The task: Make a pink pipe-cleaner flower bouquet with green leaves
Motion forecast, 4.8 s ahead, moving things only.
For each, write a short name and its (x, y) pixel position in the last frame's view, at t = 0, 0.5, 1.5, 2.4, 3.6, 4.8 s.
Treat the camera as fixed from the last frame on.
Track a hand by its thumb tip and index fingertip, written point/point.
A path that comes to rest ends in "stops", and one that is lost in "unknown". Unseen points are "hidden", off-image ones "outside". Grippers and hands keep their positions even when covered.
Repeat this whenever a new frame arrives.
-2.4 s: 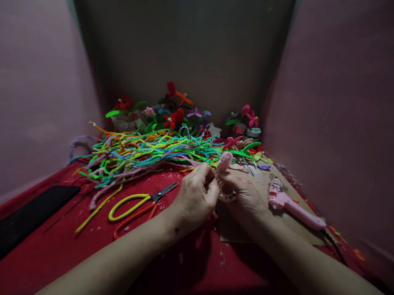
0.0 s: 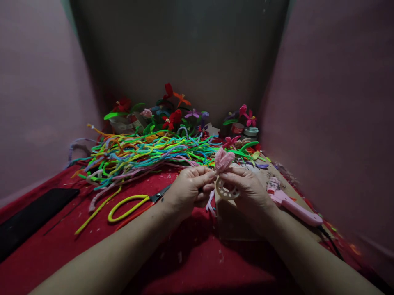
pink pipe-cleaner flower bud: (223, 161) (219, 160) (225, 162) (224, 163) (228, 161) (225, 173)
left hand: (219, 171)/(214, 179) (215, 170)/(211, 178) (222, 175)/(216, 178) (218, 174)/(215, 180) (222, 177)/(215, 187) (225, 183)/(234, 168)
right hand: (219, 176)/(215, 174) (223, 171)/(218, 173) (219, 175)/(223, 182) (218, 177)/(216, 179) (222, 177)/(219, 174) (220, 186)/(215, 178)

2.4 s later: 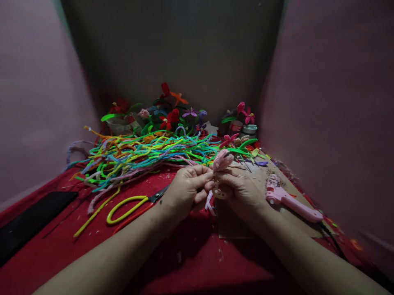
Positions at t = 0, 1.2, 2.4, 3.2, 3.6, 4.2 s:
pink pipe-cleaner flower bud: (222, 161) (225, 159) (221, 172) (228, 162) (230, 167) (230, 166)
left hand: (216, 172)/(213, 179) (219, 176)/(212, 185) (221, 181)/(230, 166) (236, 171)/(231, 160) (234, 171)/(233, 166) (230, 160)/(223, 169)
right hand: (215, 175)/(214, 178) (220, 176)/(216, 172) (218, 184)/(212, 176) (224, 180)/(217, 168) (223, 180)/(210, 175) (223, 179)/(210, 184)

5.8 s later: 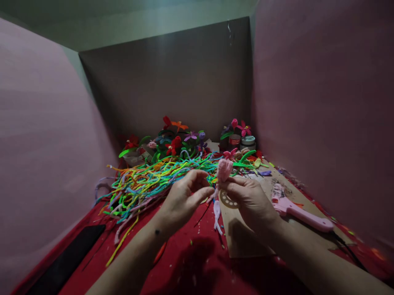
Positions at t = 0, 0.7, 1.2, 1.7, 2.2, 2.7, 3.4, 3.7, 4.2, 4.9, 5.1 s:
pink pipe-cleaner flower bud: (224, 171) (219, 178) (217, 185) (206, 187) (202, 185) (198, 193) (214, 178) (217, 176) (217, 175) (215, 180) (215, 178)
small tape roll with perforated core: (229, 197) (224, 204) (225, 210) (221, 212) (217, 215) (214, 217) (221, 205) (220, 201) stops
left hand: (215, 187)/(212, 180) (213, 193)/(210, 204) (213, 204)/(213, 215) (212, 194)/(210, 185) (205, 189)/(207, 190) (199, 184)/(201, 188) (218, 199)/(212, 192) (213, 194)/(214, 193) (213, 190)/(214, 195) (212, 191)/(208, 196) (212, 193)/(208, 195)
right hand: (219, 184)/(215, 183) (214, 194)/(210, 195) (214, 199)/(211, 202) (205, 208)/(196, 203) (203, 205)/(201, 219) (198, 206)/(208, 211) (211, 189)/(217, 194) (210, 187)/(216, 195) (210, 187)/(209, 189) (217, 192)/(217, 198) (216, 190)/(214, 197)

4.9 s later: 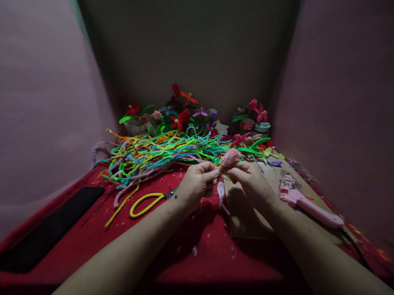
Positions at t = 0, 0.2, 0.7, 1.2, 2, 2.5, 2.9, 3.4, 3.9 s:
left hand: (223, 171)/(217, 175) (222, 173)/(218, 175) (220, 175)/(218, 177) (220, 176)/(223, 182) (223, 171)/(218, 180) (220, 177)/(222, 182) (228, 180)/(221, 186) (226, 172)/(223, 180) (227, 178)/(224, 180)
right hand: (229, 173)/(228, 179) (227, 170)/(223, 177) (222, 173)/(219, 169) (223, 172)/(221, 169) (223, 174)/(223, 170) (221, 179)/(221, 180) (226, 171)/(221, 171) (226, 172)/(224, 170) (226, 171)/(226, 170)

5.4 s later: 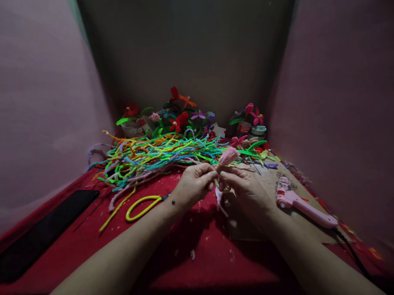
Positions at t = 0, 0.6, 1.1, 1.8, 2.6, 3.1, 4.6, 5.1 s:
left hand: (221, 173)/(216, 183) (218, 175)/(218, 180) (217, 176)/(218, 181) (221, 174)/(222, 184) (223, 175)/(221, 182) (222, 182)/(220, 186) (226, 179)/(220, 190) (223, 173)/(219, 181)
right hand: (222, 175)/(218, 177) (224, 174)/(222, 175) (220, 177)/(218, 179) (222, 176)/(222, 177) (223, 175)/(222, 177) (222, 174)/(223, 176) (225, 175)/(226, 176) (224, 175)/(221, 174)

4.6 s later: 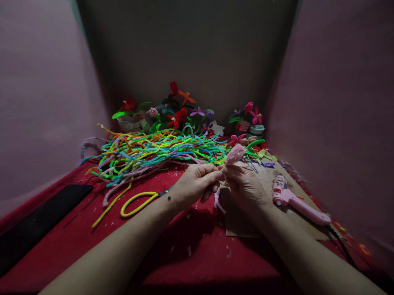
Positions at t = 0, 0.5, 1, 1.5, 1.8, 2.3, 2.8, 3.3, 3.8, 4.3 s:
pink pipe-cleaner flower bud: (235, 155) (232, 155) (231, 155) (231, 157) (231, 160) (228, 159) (233, 159) (230, 156) (232, 157) (229, 157)
left hand: (225, 175)/(219, 186) (222, 170)/(218, 178) (221, 177)/(217, 183) (220, 171)/(217, 178) (213, 177)/(216, 182) (218, 174)/(213, 184) (219, 174)/(218, 183) (220, 171)/(217, 178) (213, 178)/(215, 183) (219, 171)/(216, 178)
right hand: (224, 171)/(225, 172) (223, 172)/(220, 170) (221, 171)/(221, 172) (220, 171)/(219, 170) (219, 171)/(219, 174) (216, 174)/(213, 173) (220, 172)/(219, 171) (221, 172)/(218, 171) (220, 173)/(219, 170) (219, 173)/(217, 174)

